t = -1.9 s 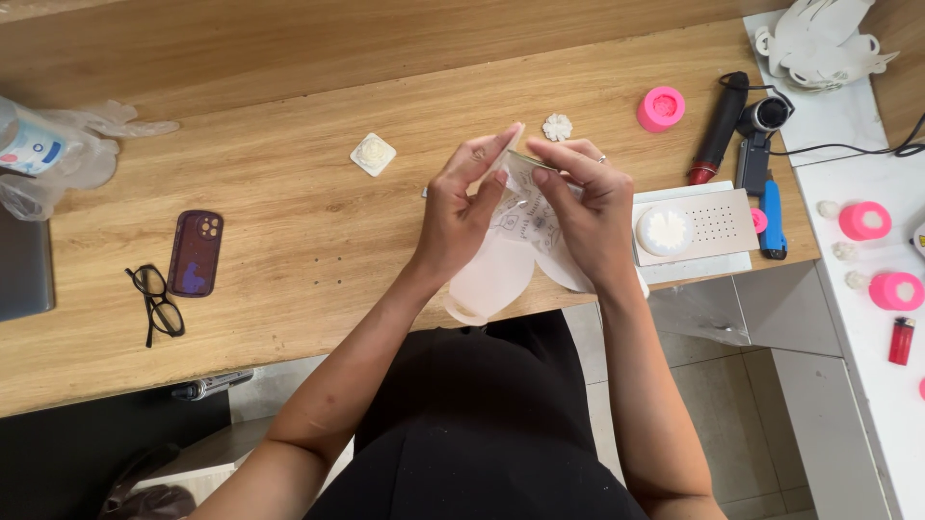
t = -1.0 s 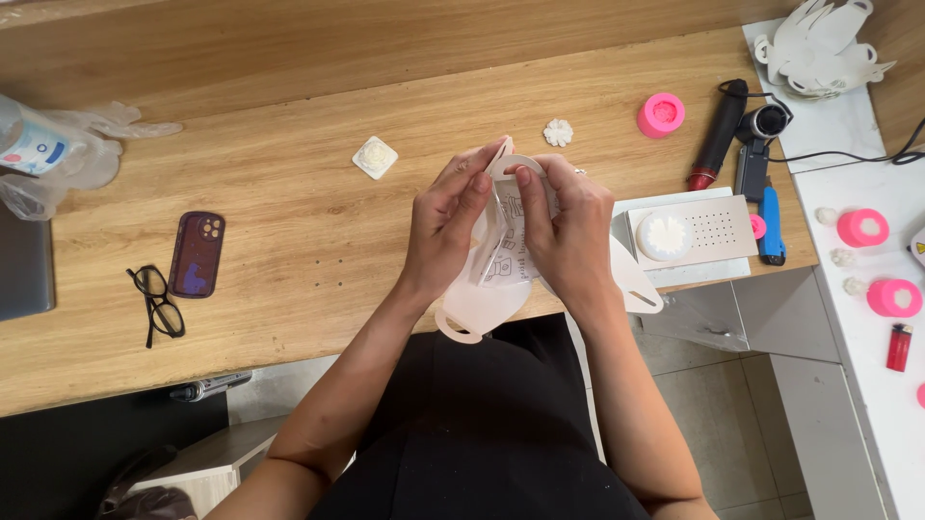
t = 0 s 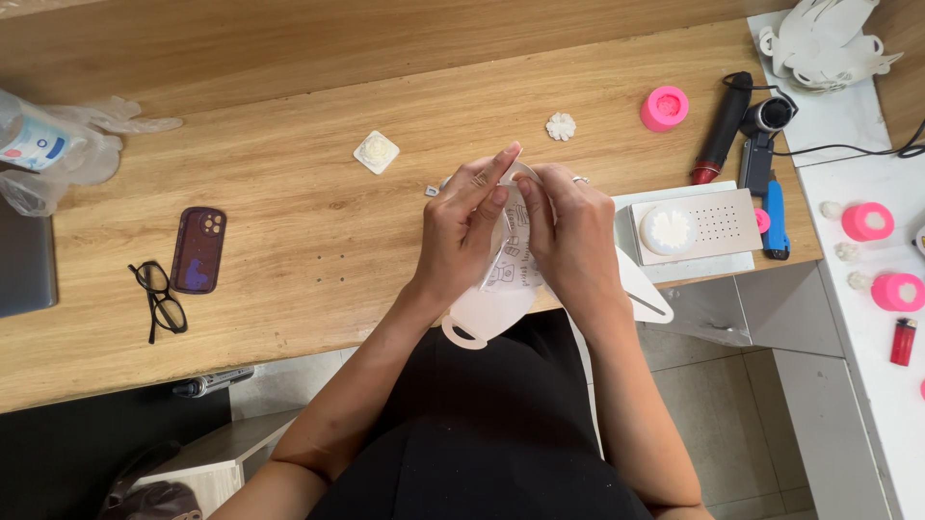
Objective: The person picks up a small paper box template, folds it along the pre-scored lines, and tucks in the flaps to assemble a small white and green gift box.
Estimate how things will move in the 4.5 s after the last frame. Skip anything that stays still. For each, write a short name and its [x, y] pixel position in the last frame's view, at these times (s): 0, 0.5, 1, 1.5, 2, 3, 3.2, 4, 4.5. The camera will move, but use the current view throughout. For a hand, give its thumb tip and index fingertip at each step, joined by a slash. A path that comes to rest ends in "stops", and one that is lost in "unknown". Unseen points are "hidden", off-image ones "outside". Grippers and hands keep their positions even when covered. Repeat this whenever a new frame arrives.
white and green paper gift box template: [520, 260] [469, 201] [459, 235] [469, 233] [468, 231] [484, 207] [488, 206] [514, 225] [502, 207]
left hand: [508, 188]/[516, 147] [449, 170]/[454, 133] [383, 172]/[387, 147] [463, 205]/[478, 192] [465, 203]/[488, 151] [475, 205]/[489, 181] [475, 208]/[481, 162] [499, 214]/[508, 164] [495, 209]/[502, 154]
right hand: [522, 179]/[526, 177] [514, 211]/[573, 159] [511, 203]/[513, 178] [514, 225]/[498, 189] [530, 238]/[490, 193] [508, 215]/[500, 202] [525, 218]/[515, 187] [566, 177]/[534, 172] [537, 199]/[528, 193]

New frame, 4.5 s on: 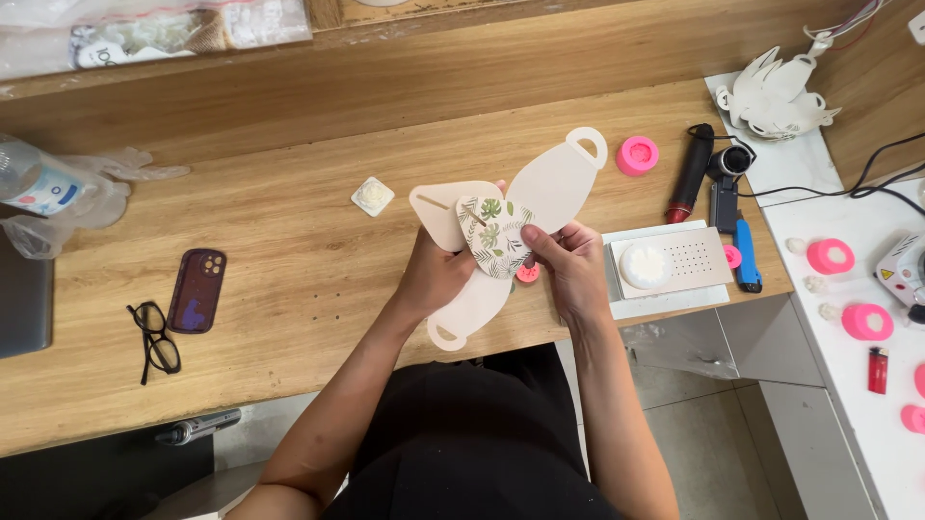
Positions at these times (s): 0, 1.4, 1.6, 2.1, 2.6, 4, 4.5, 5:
white and green paper gift box template: [499, 238] [506, 246] [506, 248] [520, 240] [504, 226] [501, 261] [493, 259] [483, 283]
left hand: [492, 240]/[497, 190] [482, 252]/[475, 204] [489, 251]/[482, 221] [485, 241]/[493, 220] [450, 221]/[470, 211] [485, 243]/[487, 219] [468, 223]/[481, 187] [488, 241]/[499, 202]
right hand: [531, 230]/[522, 226] [532, 280]/[517, 265] [524, 281]/[512, 263] [535, 256]/[519, 257] [566, 256]/[535, 220] [538, 255]/[560, 197] [538, 253]/[529, 218] [509, 238]/[511, 232]

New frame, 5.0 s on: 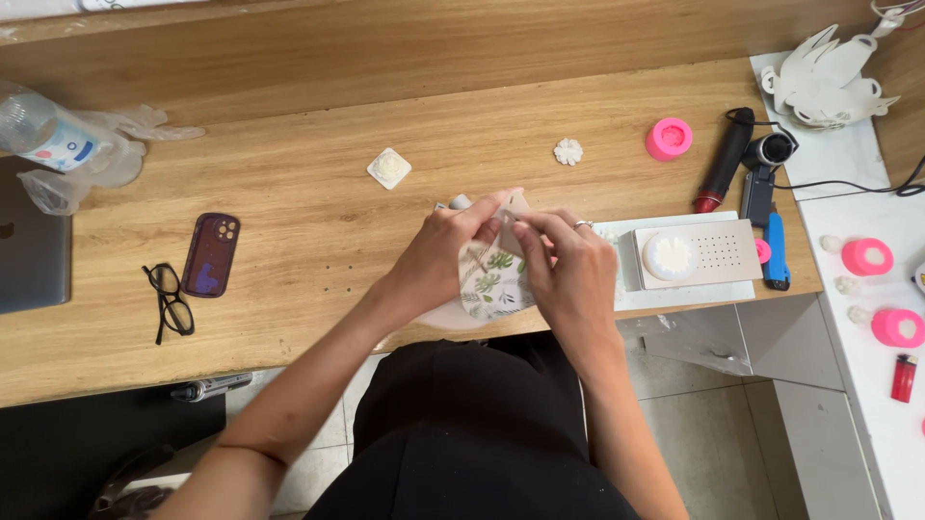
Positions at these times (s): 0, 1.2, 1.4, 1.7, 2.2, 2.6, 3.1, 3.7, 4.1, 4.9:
white and green paper gift box template: [494, 272] [510, 281] [514, 275] [522, 279] [523, 288] [529, 289] [531, 280] [531, 283] [527, 279] [513, 293]
left hand: [502, 228]/[516, 188] [524, 252]/[549, 185] [509, 222]/[535, 166] [524, 240]/[549, 184] [534, 263]/[556, 210] [530, 257]/[566, 213] [543, 251]/[564, 193] [532, 228]/[533, 203] [535, 227]/[538, 217] [526, 223]/[538, 222]
right hand: [524, 225]/[526, 220] [537, 225]/[549, 231] [539, 231]/[549, 219] [543, 223]/[552, 222] [550, 231]/[562, 235] [553, 226]/[562, 225] [565, 217]/[565, 213] [557, 212]/[562, 208] [544, 229]/[550, 212] [554, 238]/[553, 231]

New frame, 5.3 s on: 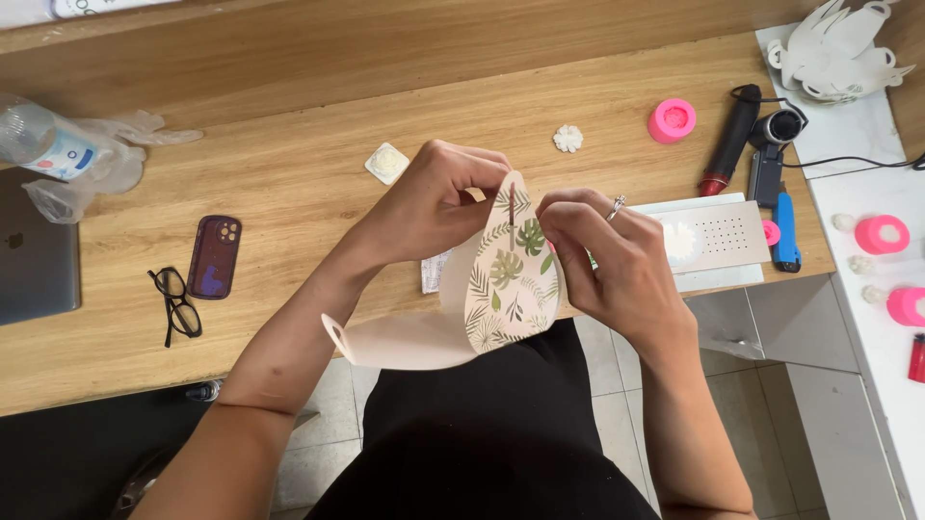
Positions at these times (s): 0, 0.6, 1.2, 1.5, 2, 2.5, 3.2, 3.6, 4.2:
white and green paper gift box template: [499, 277] [547, 267] [586, 210] [582, 187] [542, 165] [522, 195] [518, 194] [516, 177] [533, 207]
left hand: [514, 203]/[520, 204] [533, 190]/[517, 192] [527, 167]/[516, 171] [519, 167]/[507, 167] [488, 153]/[494, 143] [503, 191]/[517, 155] [523, 192]/[501, 152] [506, 168]/[494, 136] [472, 158]/[509, 163]
right hand: [549, 225]/[549, 216] [488, 252]/[564, 161] [518, 206]/[523, 202] [527, 200]/[528, 188] [544, 192]/[533, 180] [535, 216]/[517, 204] [534, 214]/[543, 193] [545, 207]/[555, 200] [605, 229]/[603, 200]

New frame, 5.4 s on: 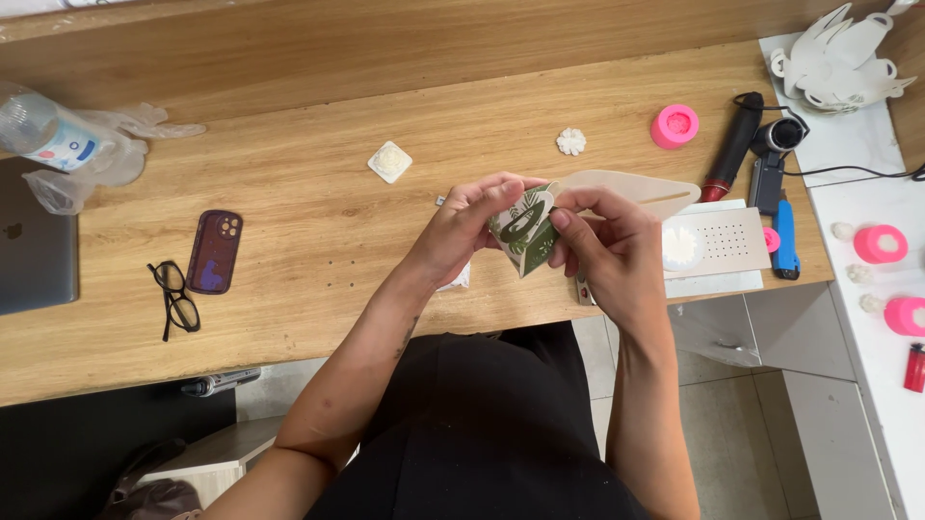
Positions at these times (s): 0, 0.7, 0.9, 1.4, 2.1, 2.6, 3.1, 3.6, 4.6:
white and green paper gift box template: [532, 224] [533, 220] [531, 221] [540, 197] [541, 203] [541, 194] [546, 185] stops
left hand: [508, 182]/[546, 188] [518, 194]/[529, 175] [511, 186]/[526, 180] [522, 186]/[533, 167] [517, 176]/[533, 182] [523, 180]/[542, 172] [530, 194]/[542, 177] [531, 198]/[536, 179] [522, 197]/[523, 178]
right hand: [554, 212]/[550, 209] [560, 198]/[557, 200] [546, 200]/[545, 203] [547, 197]/[553, 193] [542, 199]/[546, 195] [546, 198]/[551, 197] [554, 195]/[576, 183] [555, 197]/[568, 171] [521, 225]/[533, 205]

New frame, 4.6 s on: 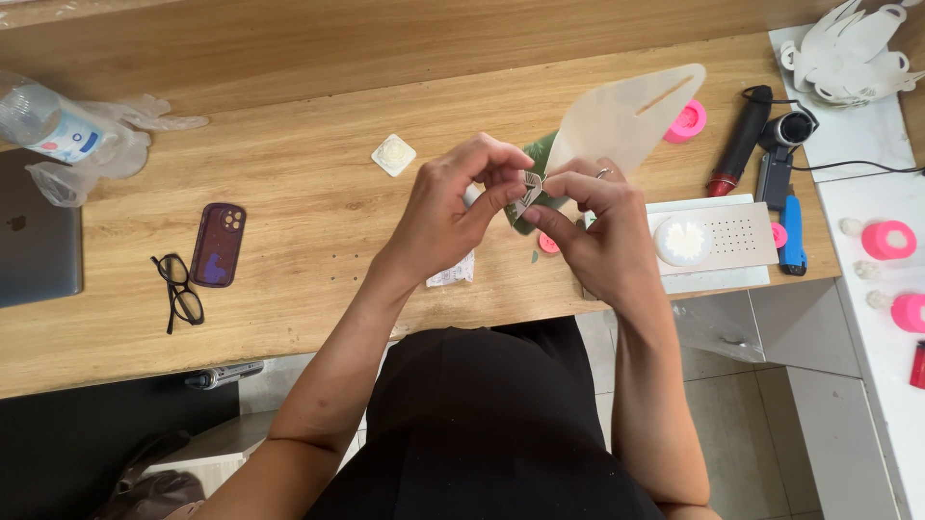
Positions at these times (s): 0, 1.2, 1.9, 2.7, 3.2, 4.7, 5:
white and green paper gift box template: [549, 176] [555, 164] [530, 226] [528, 180] [535, 184] [535, 180] [513, 198]
left hand: [524, 186]/[525, 166] [528, 193]/[518, 187] [501, 215]/[515, 194] [497, 162]/[493, 160] [497, 167]/[500, 163] [516, 176]/[516, 158] [523, 205]/[516, 152]
right hand: [523, 215]/[535, 195] [542, 186]/[545, 192] [543, 193]/[547, 196] [520, 198]/[547, 191] [525, 209]/[544, 158] [505, 219]/[540, 148] [520, 227]/[533, 161]

